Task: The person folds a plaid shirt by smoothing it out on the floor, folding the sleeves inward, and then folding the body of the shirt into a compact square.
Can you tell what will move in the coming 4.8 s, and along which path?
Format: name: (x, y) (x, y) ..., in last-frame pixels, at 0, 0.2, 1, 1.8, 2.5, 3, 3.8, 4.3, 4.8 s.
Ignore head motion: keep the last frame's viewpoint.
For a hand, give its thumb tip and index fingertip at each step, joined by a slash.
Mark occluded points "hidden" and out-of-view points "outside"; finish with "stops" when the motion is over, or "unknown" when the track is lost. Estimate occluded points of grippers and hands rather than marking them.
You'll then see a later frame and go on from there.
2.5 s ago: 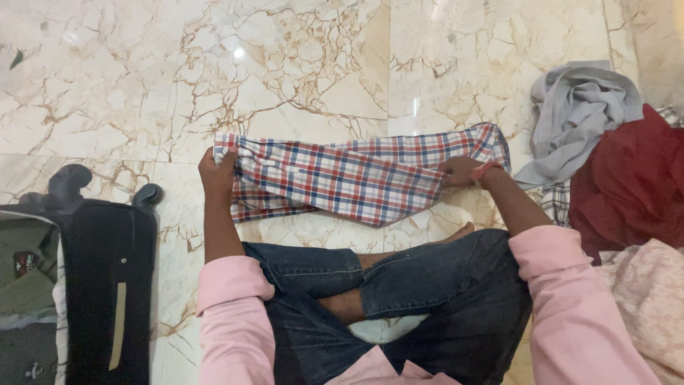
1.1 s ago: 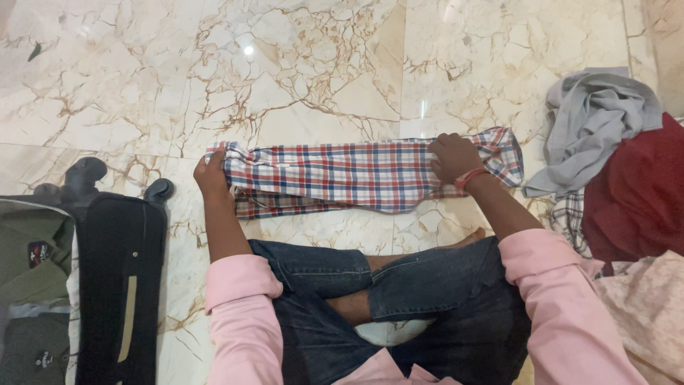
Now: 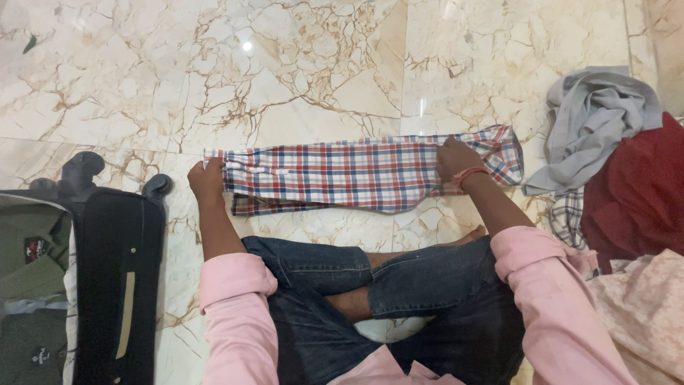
left hand: (217, 161)/(218, 171) (212, 160)/(214, 170) (217, 160)/(215, 167) (279, 168)/(274, 161) (283, 171)/(278, 164) stops
right hand: (439, 161)/(442, 155) (437, 152)/(438, 146) (424, 177)/(426, 146) (409, 177)/(407, 147) (301, 181)/(312, 153) (362, 166)/(381, 142) (417, 151)/(452, 135) (447, 135)/(487, 130) (436, 136)/(471, 126)

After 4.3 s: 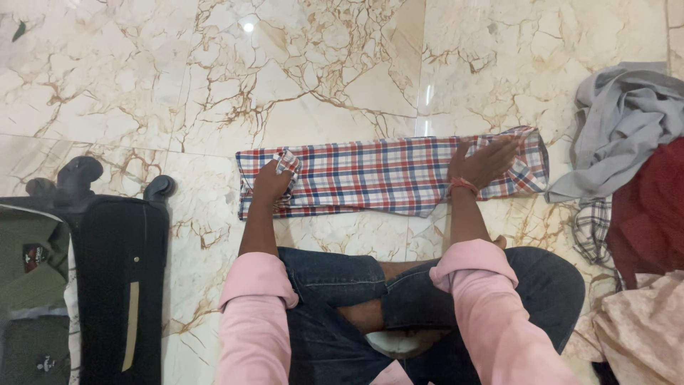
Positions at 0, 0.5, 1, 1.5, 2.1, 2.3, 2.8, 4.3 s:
left hand: (288, 171)/(283, 164) (288, 171)/(284, 166) (293, 173)/(289, 164) (300, 163)/(295, 159) (360, 195)/(363, 175) (348, 183)/(344, 163) (343, 190)/(333, 155) (352, 198)/(337, 160)
right hand: (465, 139)/(509, 136) (453, 139)/(490, 129) (380, 183)/(403, 161) (368, 189)/(386, 163) (372, 180)/(372, 172) (389, 173)/(391, 169) (445, 165)/(450, 159) (364, 175)/(380, 150)

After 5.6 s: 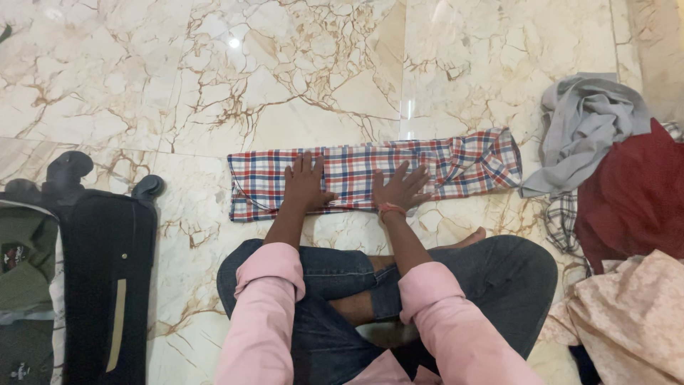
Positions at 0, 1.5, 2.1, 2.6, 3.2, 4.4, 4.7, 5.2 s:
red, white and blue plaid shirt: (372, 172) (371, 110) (372, 92) (374, 101) (383, 111) (379, 136) (377, 119) (377, 121)
left hand: (334, 196)/(321, 156) (354, 184)/(347, 154) (350, 195)/(352, 162) (350, 210)/(353, 174) (343, 222)/(358, 186) (348, 213)/(353, 215) (343, 171)/(336, 156) (350, 202)/(337, 201)
right hand: (379, 173)/(409, 163) (345, 118)/(369, 99) (353, 104)/(371, 79) (358, 151)/(372, 128) (423, 168)/(413, 142) (408, 217)/(403, 219) (420, 158)/(426, 145) (404, 198)/(412, 190)

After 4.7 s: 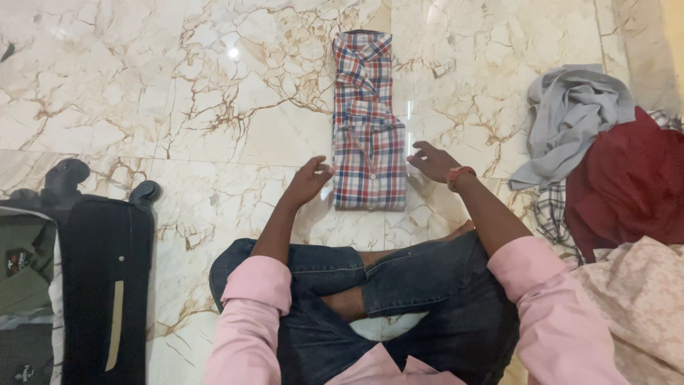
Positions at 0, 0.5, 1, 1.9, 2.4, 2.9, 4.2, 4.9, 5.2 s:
red, white and blue plaid shirt: (366, 123) (367, 125) (366, 135) (369, 137) (369, 136) (369, 136) (366, 159) (365, 152) (363, 146)
left hand: (334, 175)/(327, 161) (343, 205)/(331, 205) (344, 224)/(330, 223) (333, 202)/(349, 175) (336, 188)/(348, 173) (338, 187)/(347, 181) (345, 200)/(343, 195) (339, 176)/(327, 155) (371, 203)/(367, 170)
right hand: (410, 159)/(416, 146) (396, 199)/(405, 191) (403, 218)/(414, 215) (408, 193)/(389, 173) (404, 182)/(391, 169) (399, 183)/(398, 180) (399, 190)/(400, 169) (401, 166)/(402, 140) (380, 180)/(380, 171)

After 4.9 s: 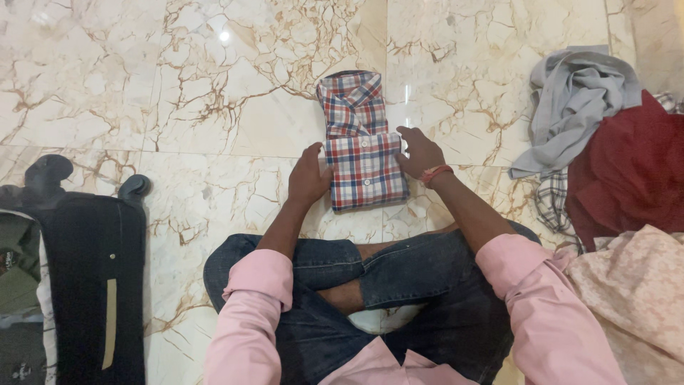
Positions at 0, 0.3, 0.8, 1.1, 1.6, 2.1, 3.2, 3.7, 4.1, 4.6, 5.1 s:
red, white and blue plaid shirt: (360, 142) (358, 136) (356, 139) (355, 139) (356, 141) (361, 156) (361, 162) (360, 164) (355, 161) (360, 160) (358, 167)
left hand: (334, 167)/(320, 146) (366, 194)/(362, 160) (363, 204)/(352, 152) (365, 201)/(352, 150) (355, 208)/(348, 152) (326, 192)/(347, 164) (331, 174)/(332, 186) (337, 184)/(334, 191) (339, 193)/(334, 195) (343, 186)/(333, 195) (336, 195)/(334, 199)
right hand: (397, 157)/(398, 129) (376, 171)/(375, 162) (364, 192)/(363, 151) (365, 193)/(363, 151) (379, 205)/(373, 151) (408, 187)/(377, 158) (393, 173)/(394, 169) (383, 170)/(386, 174) (378, 167)/(386, 168) (406, 133)/(417, 124) (338, 167)/(347, 140)

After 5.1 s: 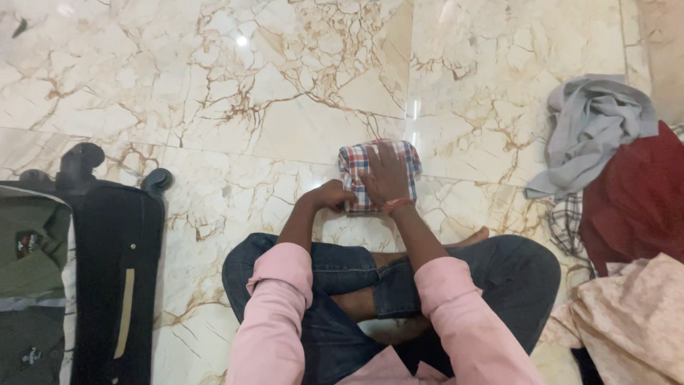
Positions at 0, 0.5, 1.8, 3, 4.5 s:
left hand: (353, 202)/(350, 205) (340, 172)/(340, 176) (340, 164)/(336, 169) (376, 183)/(363, 155) (347, 186)/(328, 178)
right hand: (360, 174)/(370, 148) (362, 169)/(370, 146) (351, 186)/(364, 160) (359, 202)/(377, 157) (389, 191)/(404, 170)

